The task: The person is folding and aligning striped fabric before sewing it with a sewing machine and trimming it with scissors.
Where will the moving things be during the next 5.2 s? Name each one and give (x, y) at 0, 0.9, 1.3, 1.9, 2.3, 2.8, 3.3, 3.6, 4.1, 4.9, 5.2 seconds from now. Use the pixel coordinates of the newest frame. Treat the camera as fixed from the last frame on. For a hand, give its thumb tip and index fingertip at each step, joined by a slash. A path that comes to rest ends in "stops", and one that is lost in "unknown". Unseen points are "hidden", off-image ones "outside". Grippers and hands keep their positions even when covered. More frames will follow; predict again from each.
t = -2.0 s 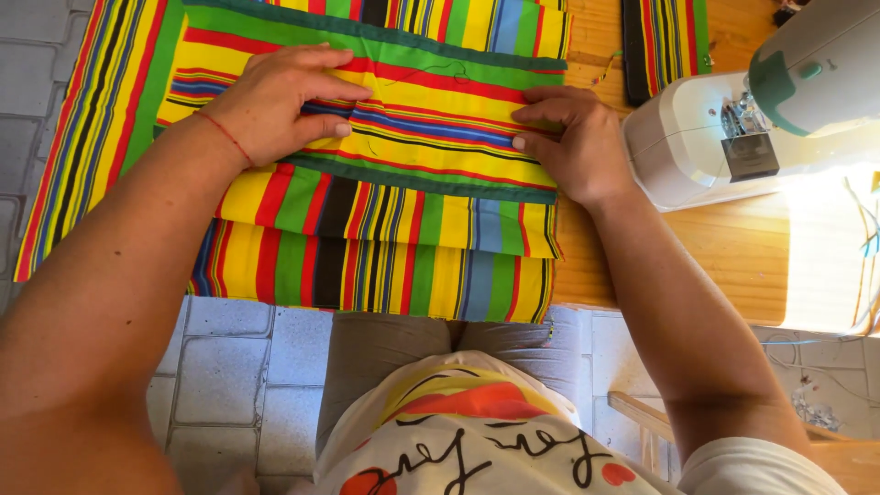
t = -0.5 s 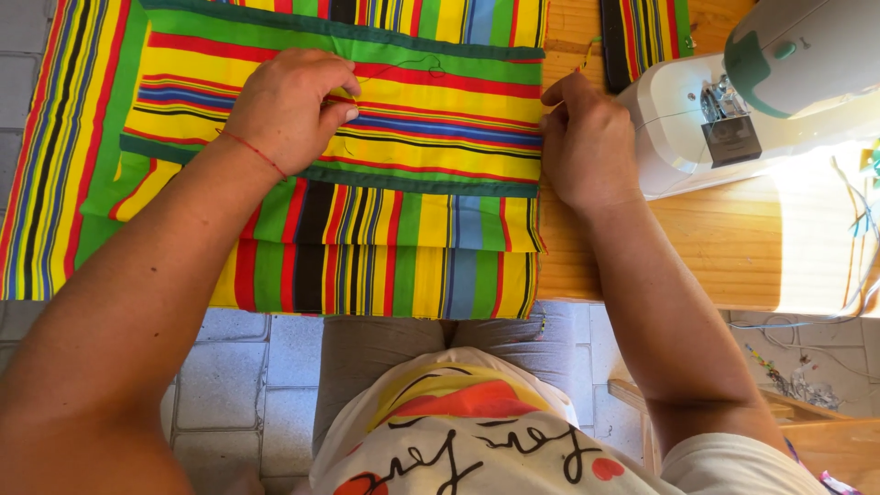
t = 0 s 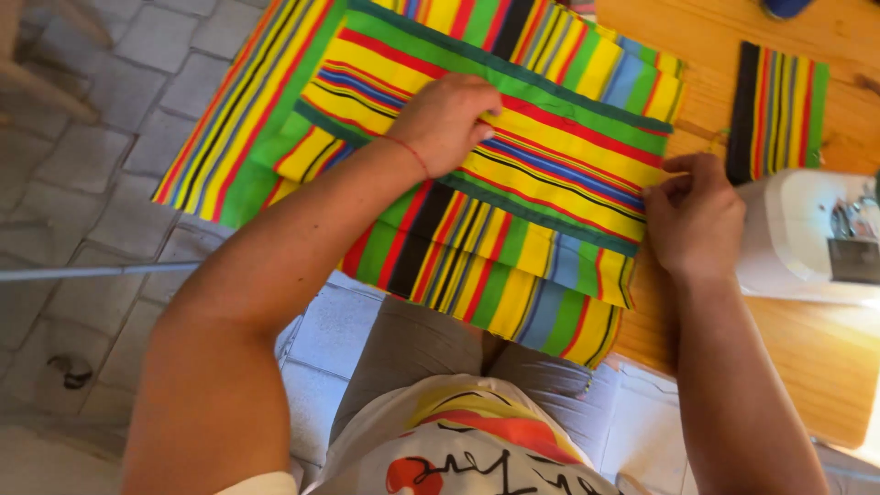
multicolored striped fabric: (461, 172) (459, 181) (456, 171) (449, 148) (470, 147) (457, 147) (449, 145) (446, 154) (474, 199) (460, 163) (457, 161)
left hand: (489, 130)/(490, 120) (506, 140)/(492, 78) (426, 129)/(477, 117) (541, 229)/(585, 164) (534, 228)/(583, 166) (567, 235)/(597, 170) (603, 251)/(624, 181) (609, 249)/(625, 180) (523, 183)/(510, 138) (331, 49)/(330, 56) (323, 46)/(316, 62)
right hand: (650, 190)/(670, 171) (623, 189)/(617, 178) (628, 193)/(617, 177) (707, 202)/(696, 152) (667, 216)/(654, 186) (652, 217)/(632, 181) (652, 199)/(636, 185) (650, 203)/(637, 185) (669, 214)/(644, 188) stops

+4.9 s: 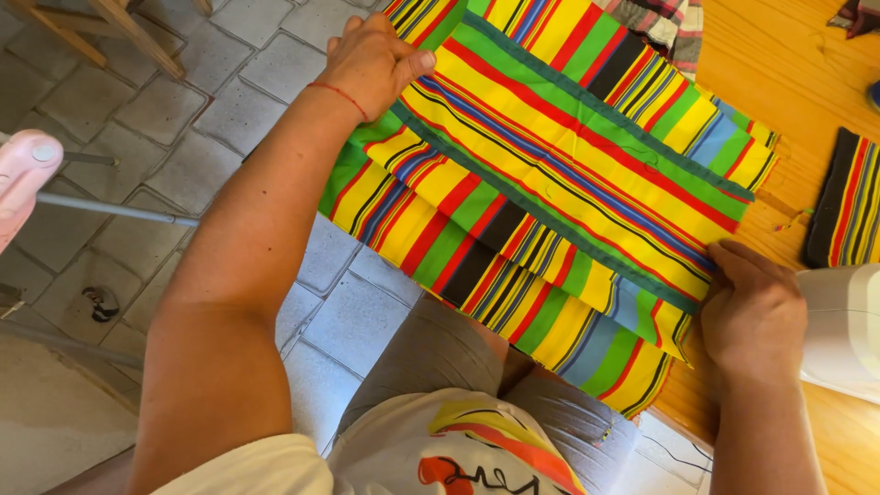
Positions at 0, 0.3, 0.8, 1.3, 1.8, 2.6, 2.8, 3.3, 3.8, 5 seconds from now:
multicolored striped fabric: (529, 186) (528, 184) (493, 182) (495, 177) (499, 181) (531, 195) (529, 197) (534, 180) (521, 177) (554, 173)
left hand: (434, 55)/(427, 61) (424, 51)/(412, 64) (397, 78)/(407, 62) (386, 94)/(414, 60) (388, 110)/(411, 62) (444, 104)/(472, 65) (475, 205)/(499, 119) (473, 191)/(489, 110) outside (704, 37)/(730, 31)
right hand: (733, 276)/(711, 248) (728, 281)/(709, 248) (723, 271)/(709, 246) (678, 287)/(701, 259) (662, 315)/(701, 247) (669, 316)/(705, 250) (666, 316)/(705, 276) (664, 316)/(698, 261) (657, 325)/(698, 247) (649, 325)/(697, 241)

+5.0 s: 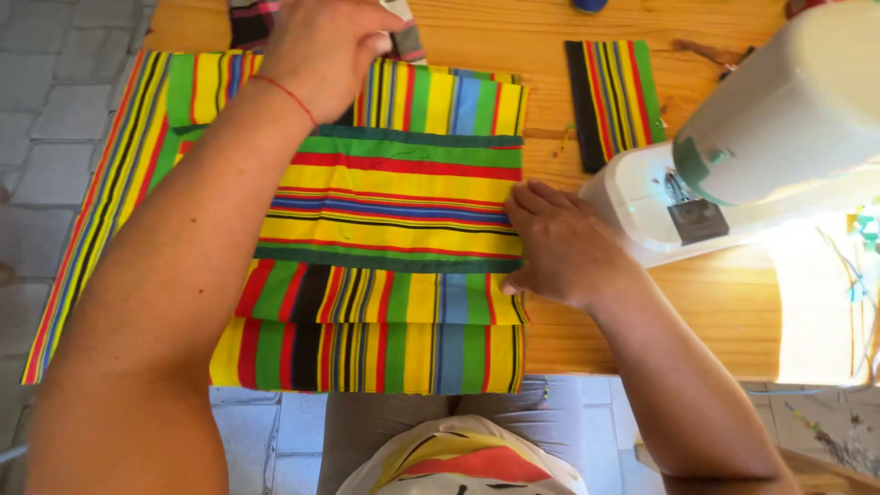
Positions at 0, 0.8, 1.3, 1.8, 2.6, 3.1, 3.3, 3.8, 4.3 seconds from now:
multicolored striped fabric: (337, 220) (382, 238) (401, 239) (430, 239) (300, 206) (300, 206) (300, 206) (283, 209) (277, 218)
white and green sewing machine: (763, 151) (763, 151) (763, 151) (763, 151) (760, 192) (757, 177) (736, 178) (724, 195) (724, 195)
left hand: (390, 40)/(407, 25) (492, 93)/(498, 92) unknown
right hand: (508, 293)/(505, 201) (535, 304)/(549, 221) (549, 302)/(546, 292) outside (874, 218)/outside (855, 219)/outside (842, 226)/(871, 191) (616, 340)/(603, 329) (558, 323)/(536, 300)

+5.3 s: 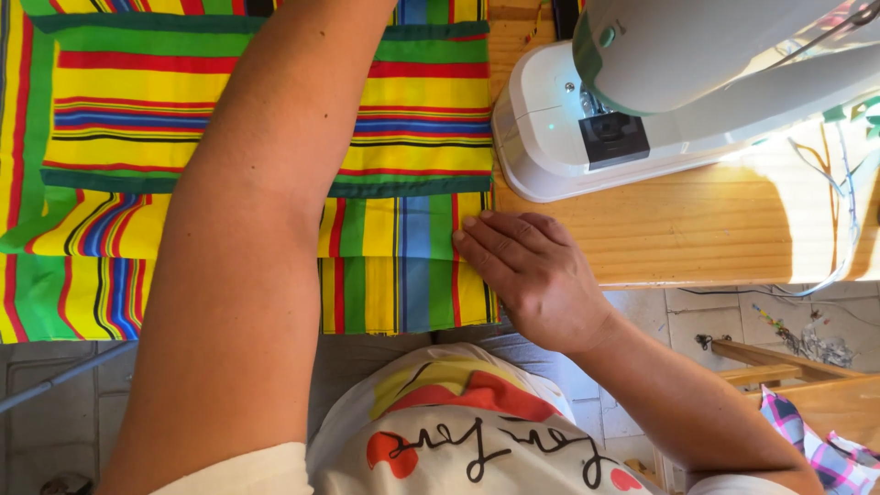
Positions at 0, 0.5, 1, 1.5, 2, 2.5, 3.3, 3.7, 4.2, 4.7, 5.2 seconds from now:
multicolored striped fabric: (172, 151) (165, 179) (186, 194) (353, 255) (361, 278) (387, 283) (406, 290) (418, 292) (440, 279) (441, 275) (445, 272)
right hand: (485, 257)/(456, 236) (472, 301)/(447, 289) (514, 350)/(484, 330) (559, 408)/(519, 379) (568, 408)/(537, 389) (574, 409)/(550, 393) (574, 439)/(548, 411) (589, 429)/(568, 401) (621, 389)/(580, 373) (598, 376)/(566, 351) (620, 385)/(583, 367)

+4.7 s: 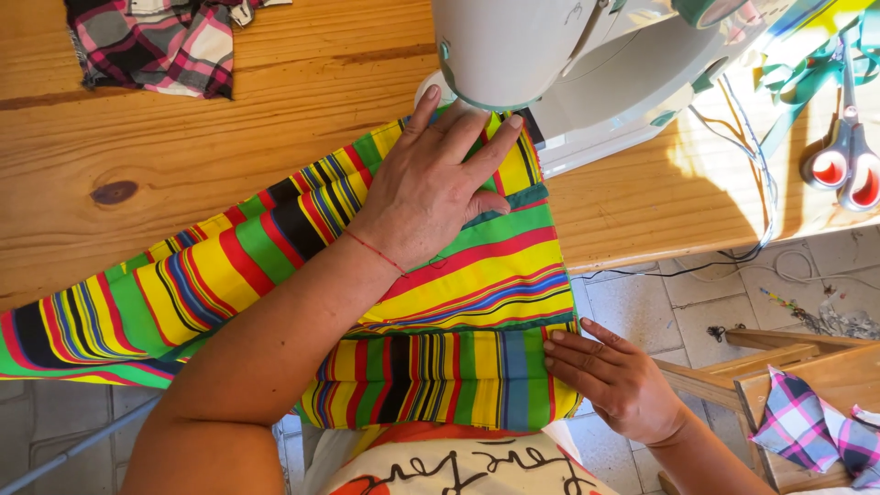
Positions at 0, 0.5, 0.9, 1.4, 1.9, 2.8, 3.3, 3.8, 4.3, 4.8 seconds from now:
multicolored striped fabric: (410, 302) (410, 298) (413, 292) (414, 286) (418, 284) (410, 276) (408, 275) (434, 298) (425, 303) (444, 290)
left hand: (509, 205)/(516, 121) (506, 208)/(520, 120) (501, 214)/(512, 117) (489, 225)/(519, 117) (486, 229)/(522, 118) (495, 180)/(526, 124) (489, 169)/(527, 127) (472, 239)/(481, 127) stops
right hand: (580, 382)/(547, 361) (593, 386)/(559, 374) (586, 380)/(552, 370) (579, 383)/(546, 376) (591, 376)/(562, 364) (552, 138)/(540, 53) (584, 144)/(539, 75) (669, 395)/(635, 393) (575, 448)/(554, 459) (572, 407)/(540, 399)

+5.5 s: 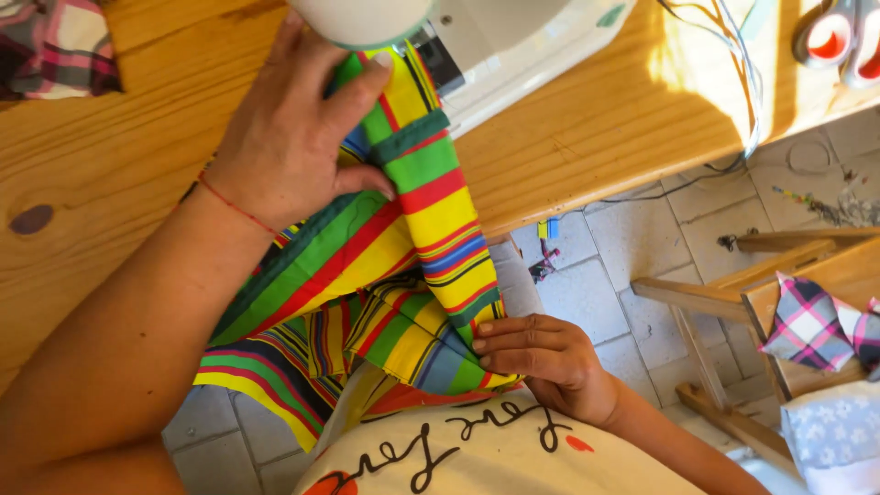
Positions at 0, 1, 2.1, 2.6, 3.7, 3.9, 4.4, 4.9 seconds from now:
multicolored striped fabric: (371, 268) (361, 270) (362, 269) (358, 268) stops
left hand: (396, 202)/(385, 68) (404, 202)/(381, 73) (401, 206)/(381, 54) (400, 204)/(381, 47) (399, 200)/(377, 48) (397, 199)/(375, 46) (399, 197)/(373, 39) (396, 193)/(369, 36)
right hand: (500, 377)/(485, 363) (522, 368)/(507, 363) (525, 374)/(509, 367) (516, 371)/(502, 365) (520, 373)/(503, 366) (518, 378)/(502, 367) (524, 369)/(502, 366) (530, 366)/(505, 365)

